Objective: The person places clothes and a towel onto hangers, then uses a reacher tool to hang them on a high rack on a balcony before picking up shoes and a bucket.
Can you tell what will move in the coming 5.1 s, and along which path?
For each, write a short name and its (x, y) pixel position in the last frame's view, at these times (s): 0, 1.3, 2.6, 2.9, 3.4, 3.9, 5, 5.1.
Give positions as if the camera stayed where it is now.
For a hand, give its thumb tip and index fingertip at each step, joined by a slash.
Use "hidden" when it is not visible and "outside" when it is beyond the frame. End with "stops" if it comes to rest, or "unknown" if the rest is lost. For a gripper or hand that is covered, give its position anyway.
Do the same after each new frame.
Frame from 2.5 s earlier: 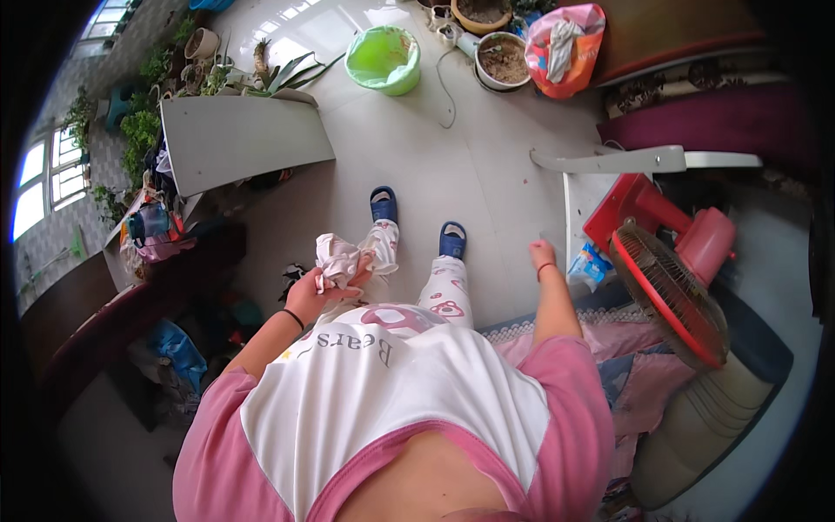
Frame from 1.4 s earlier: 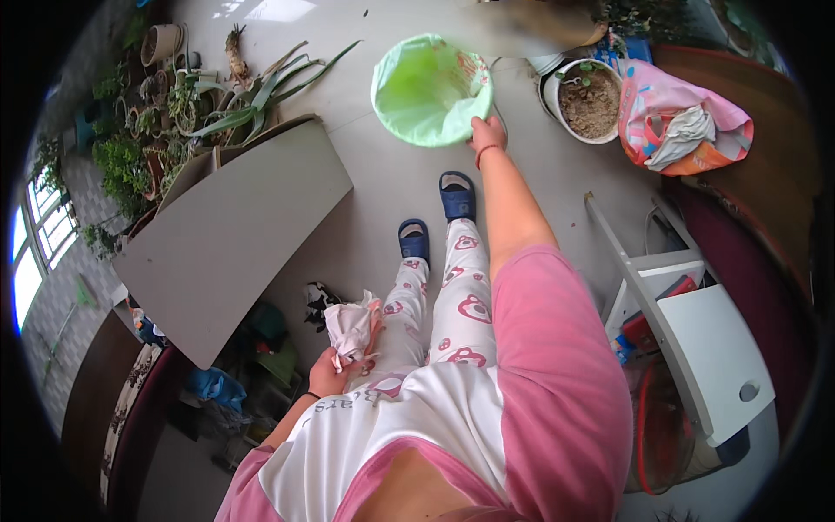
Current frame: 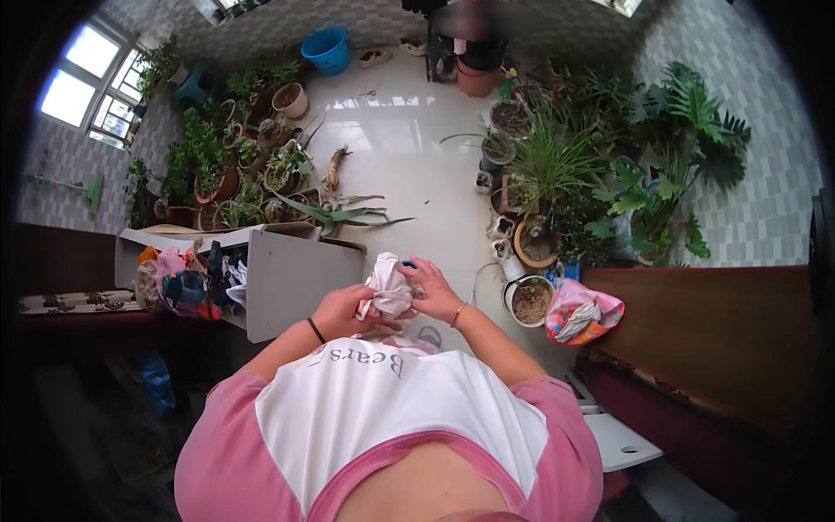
pale pink garment: (388, 284) outside outside outside outside outside outside outside
white cloth: hidden (360, 42) hidden hidden hidden hidden (414, 5) (415, 5)
left hand: (376, 320)/(373, 298) (361, 28)/(370, 19) outside outside outside outside/(404, 2) outside outside
right hand: (411, 297)/(404, 268) outside outside outside outside outside outside outside

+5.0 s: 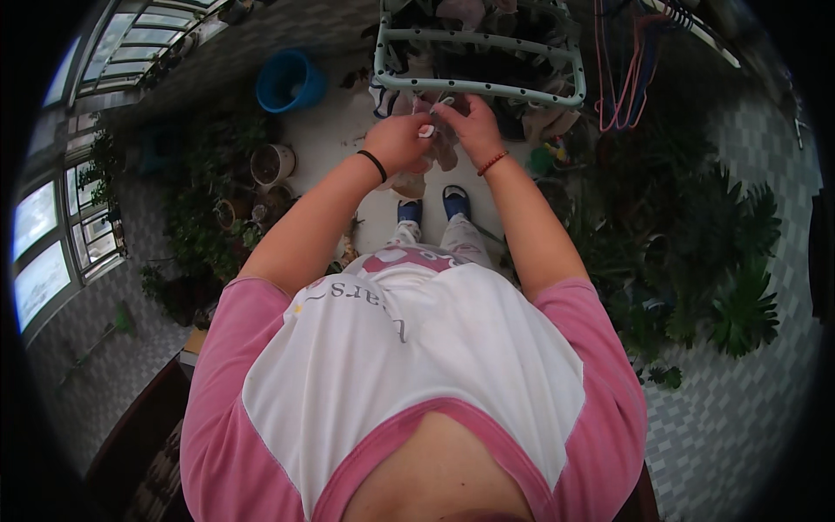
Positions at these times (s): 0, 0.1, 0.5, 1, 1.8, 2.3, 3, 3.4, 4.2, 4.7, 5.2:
pale pink garment: (440, 141) (443, 140) (445, 136) (447, 125) (429, 118) stops
white cloth: (408, 181) (410, 179) (412, 172) (432, 165) (421, 205) (421, 204) (439, 214) (450, 219) (454, 190) (415, 189) (305, 90)
salmon pink towel: hidden hidden hidden (431, 143) (456, 180) (471, 171) (499, 185) (491, 189) (481, 146) (386, 153) (251, 243)
pale green clip hanger: (479, 50) (478, 48) (483, 47) (486, 51) (499, 65) (499, 65) (499, 65) (486, 49) (488, 42) (456, 20) (456, 20)
left hand: (432, 138)/(425, 132) (430, 136)/(426, 128) (425, 129)/(425, 118) (425, 115)/(417, 104) (433, 132)/(441, 150) (442, 149)/(443, 156) (477, 197)/(479, 190) (495, 184)/(496, 180) (476, 132)/(485, 129) (349, 152)/(371, 144) (244, 238)/(259, 242)
right hand: (439, 107)/(439, 97) (442, 106)/(440, 96) (459, 103)/(455, 93) (445, 114)/(445, 98) (471, 175)/(466, 164) (515, 181)/(516, 174) (538, 175)/(538, 172) (553, 78)/(563, 67) (512, 107)/(514, 103) (431, 202)/(422, 186) (277, 14)/(268, 27)

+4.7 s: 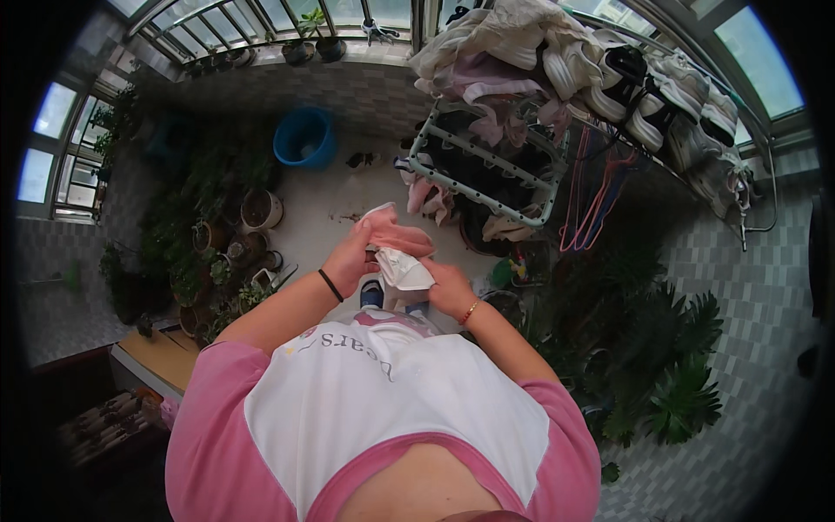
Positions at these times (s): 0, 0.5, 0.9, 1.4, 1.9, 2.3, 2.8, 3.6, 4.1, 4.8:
white cloth: (406, 270) (364, 160) outside (479, 4) (479, 4) (479, 4) (479, 4) hidden hidden hidden
salmon pink towel: (395, 234) (247, 268) (243, 272) (252, 250) (231, 269) (206, 283) (298, 337) (320, 330) (338, 328) (376, 398)
blue plastic bucket: (305, 137) (305, 137) (305, 137) (305, 137) (305, 137) (305, 137) (305, 137) (311, 139) (299, 191) (307, 406)
pale plastic mug: (308, 150) (308, 150) (308, 150) (308, 150) (308, 150) (308, 150) (308, 150) (305, 155) (294, 207) (317, 409)
left hand: (368, 222)/(384, 222) (242, 260)/(255, 270) (222, 257)/(236, 259) (233, 250)/(245, 246) (219, 278)/(230, 267) (203, 294)/(215, 271) (292, 335)/(307, 342) (314, 332)/(317, 341) (336, 336)/(336, 330) (353, 410)/(363, 388)
right hand: (419, 283)/(414, 268) (393, 100)/(371, 101) outside (443, 36)/(443, 10) (289, 210)/(270, 193) (213, 277)/(217, 278) (312, 202)/(318, 206) (332, 154)/(333, 158) (337, 184)/(339, 184) (285, 355)/(286, 357)

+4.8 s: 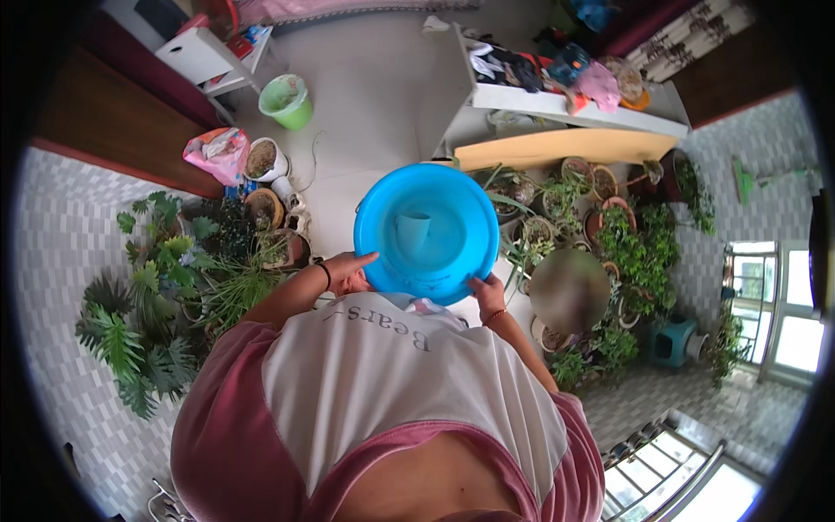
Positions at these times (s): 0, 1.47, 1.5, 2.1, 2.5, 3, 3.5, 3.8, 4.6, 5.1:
salmon pink towel: (355, 282) (278, 105) (277, 102) (296, 26) outside outside outside outside outside outside
blue plastic bucket: (427, 234) (327, 23) (322, 22) outside outside outside outside outside outside outside
pale plastic mug: (414, 235) (436, 29) (455, 36) (504, 96) hidden hidden hidden hidden hidden hidden
left hand: (374, 255)/(374, 282) (282, 75)/(290, 86) (280, 74)/(290, 87) (301, 15)/(307, 23) outside outside outside outside/(368, 9) outside/(368, 9) outside/(381, 3)
right hand: (469, 278)/(468, 272) (449, 33)/(456, 34) (468, 31)/(473, 34) (515, 68)/(528, 72) (499, 6)/(504, 8) outside (447, 11)/(449, 16) (424, 26)/(425, 30) (441, 39)/(446, 39) (453, 47)/(458, 53)

